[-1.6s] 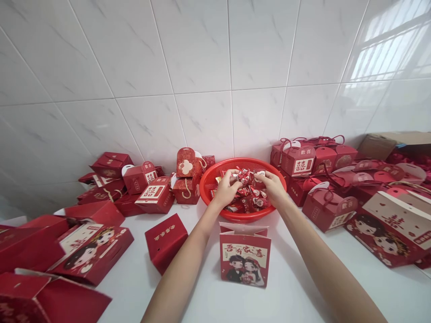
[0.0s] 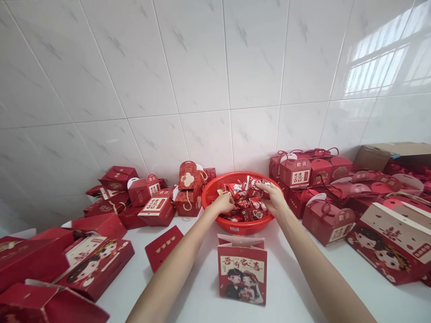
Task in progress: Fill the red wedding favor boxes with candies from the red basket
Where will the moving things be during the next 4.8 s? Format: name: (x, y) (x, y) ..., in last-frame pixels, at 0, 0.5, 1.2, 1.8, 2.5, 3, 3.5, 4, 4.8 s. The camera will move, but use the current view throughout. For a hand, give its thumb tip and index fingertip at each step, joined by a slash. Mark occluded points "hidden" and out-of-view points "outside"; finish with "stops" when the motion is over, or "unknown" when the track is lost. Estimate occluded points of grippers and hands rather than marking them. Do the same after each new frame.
left hand: (239, 207)/(236, 207) (234, 221)/(237, 214) (238, 201)/(243, 197) (234, 186)/(235, 182) (237, 192)/(241, 188) (229, 187)/(235, 187) (234, 204)/(236, 204) (235, 216)/(240, 212) (238, 190)/(236, 181)
right hand: (255, 184)/(259, 183) (254, 185)/(260, 183) (254, 185)/(259, 183) (253, 190)/(257, 188) (248, 189)/(250, 186) (246, 190)/(253, 187) (246, 188)/(251, 188) stops

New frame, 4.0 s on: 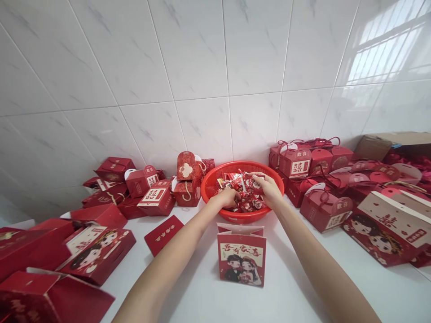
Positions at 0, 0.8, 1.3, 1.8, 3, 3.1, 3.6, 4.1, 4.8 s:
left hand: (234, 206)/(240, 201) (237, 180)/(235, 171) (241, 184)/(242, 174) (235, 216)/(236, 210) (233, 195)/(239, 195) (233, 199)/(241, 196) (236, 202)/(245, 196) (238, 200)/(241, 197) (244, 183)/(240, 175)

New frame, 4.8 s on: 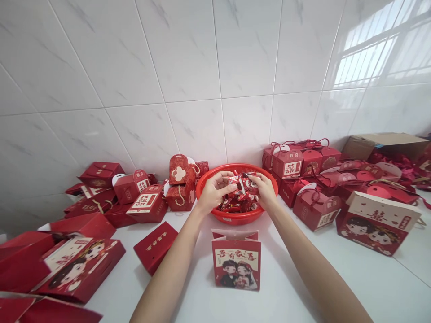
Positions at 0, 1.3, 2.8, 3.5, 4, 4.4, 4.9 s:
red favor box with bride and groom picture: (236, 261) (242, 248) (239, 237) stops
handful of red wrapped candies: (244, 187) (250, 199) (252, 208) (241, 205) (240, 213) (240, 214) (243, 213)
left hand: (238, 187)/(234, 178) (231, 213)/(240, 199) (233, 214)/(242, 212) (236, 231)/(234, 204) (237, 233)/(242, 212) (236, 232)/(240, 206) (236, 232)/(242, 209)
right hand: (248, 175)/(251, 176) (249, 192)/(244, 189) (246, 213)/(243, 213) (232, 204)/(225, 199) (233, 208)/(231, 212) (234, 207)/(230, 211) (231, 209)/(232, 218)

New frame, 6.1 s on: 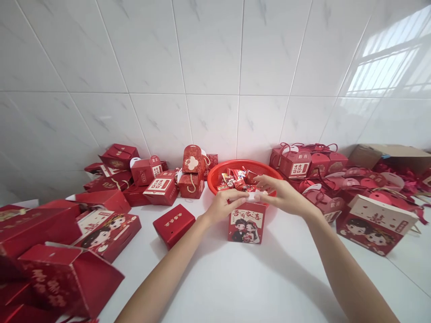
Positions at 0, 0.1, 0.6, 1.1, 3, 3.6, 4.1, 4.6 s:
small red favor box with gold lettering: (174, 226) (174, 226) (174, 226) (174, 226) (174, 226) (183, 230) (234, 232) (234, 234)
left hand: (247, 199)/(250, 196) (246, 199)/(250, 197) (243, 203)/(249, 194) (242, 203)/(246, 199) (249, 228)/(256, 230) (194, 227)/(193, 203) (230, 216)/(235, 210) (231, 219)/(232, 212)
right hand: (255, 196)/(251, 184) (255, 206)/(251, 189) (263, 205)/(258, 200) (263, 206)/(259, 206) unknown

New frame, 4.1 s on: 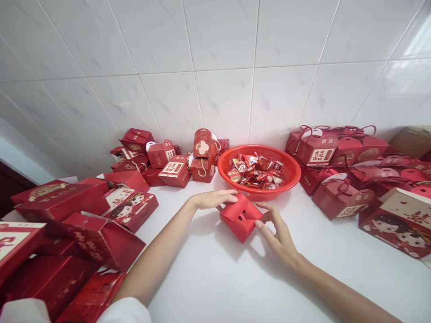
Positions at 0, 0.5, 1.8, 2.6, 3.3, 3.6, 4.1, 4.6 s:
small red favor box with gold lettering: (240, 217) (240, 219) (244, 228) (246, 232) (252, 227) (254, 225) (255, 224) (249, 220)
left hand: (239, 201)/(244, 195) (239, 204)/(241, 197) (245, 206)/(235, 204) (231, 252)/(251, 209) (246, 241)/(257, 207) (245, 239)/(257, 204) (243, 234)/(254, 201) (233, 226)/(244, 201)
right hand: (258, 221)/(257, 206) (255, 227)/(247, 218) (252, 231)/(259, 202) (257, 216)/(257, 205) (254, 223)/(248, 216) (256, 223)/(258, 216) (278, 235)/(271, 224) (267, 233)/(259, 214)

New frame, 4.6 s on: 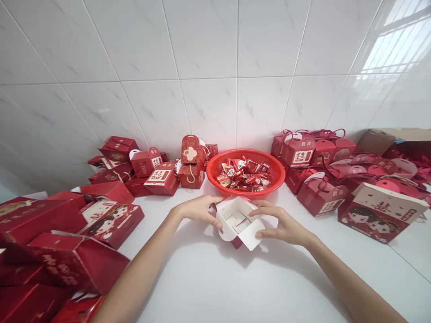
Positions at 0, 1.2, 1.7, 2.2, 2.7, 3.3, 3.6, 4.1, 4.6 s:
left hand: (223, 232)/(233, 205) (218, 222)/(221, 205) (220, 201)/(217, 201) (245, 194)/(246, 191) (245, 196)/(251, 187) (249, 196)/(256, 188) (248, 195)/(256, 190) (256, 191)/(262, 177) (249, 170)/(253, 157)
right hand: (255, 235)/(248, 217) (261, 224)/(260, 216) (267, 211)/(265, 210) (270, 196)/(267, 206) (264, 201)/(264, 210) (259, 208)/(260, 218) (258, 209)/(259, 220) (258, 213)/(256, 221) (259, 217)/(255, 224)

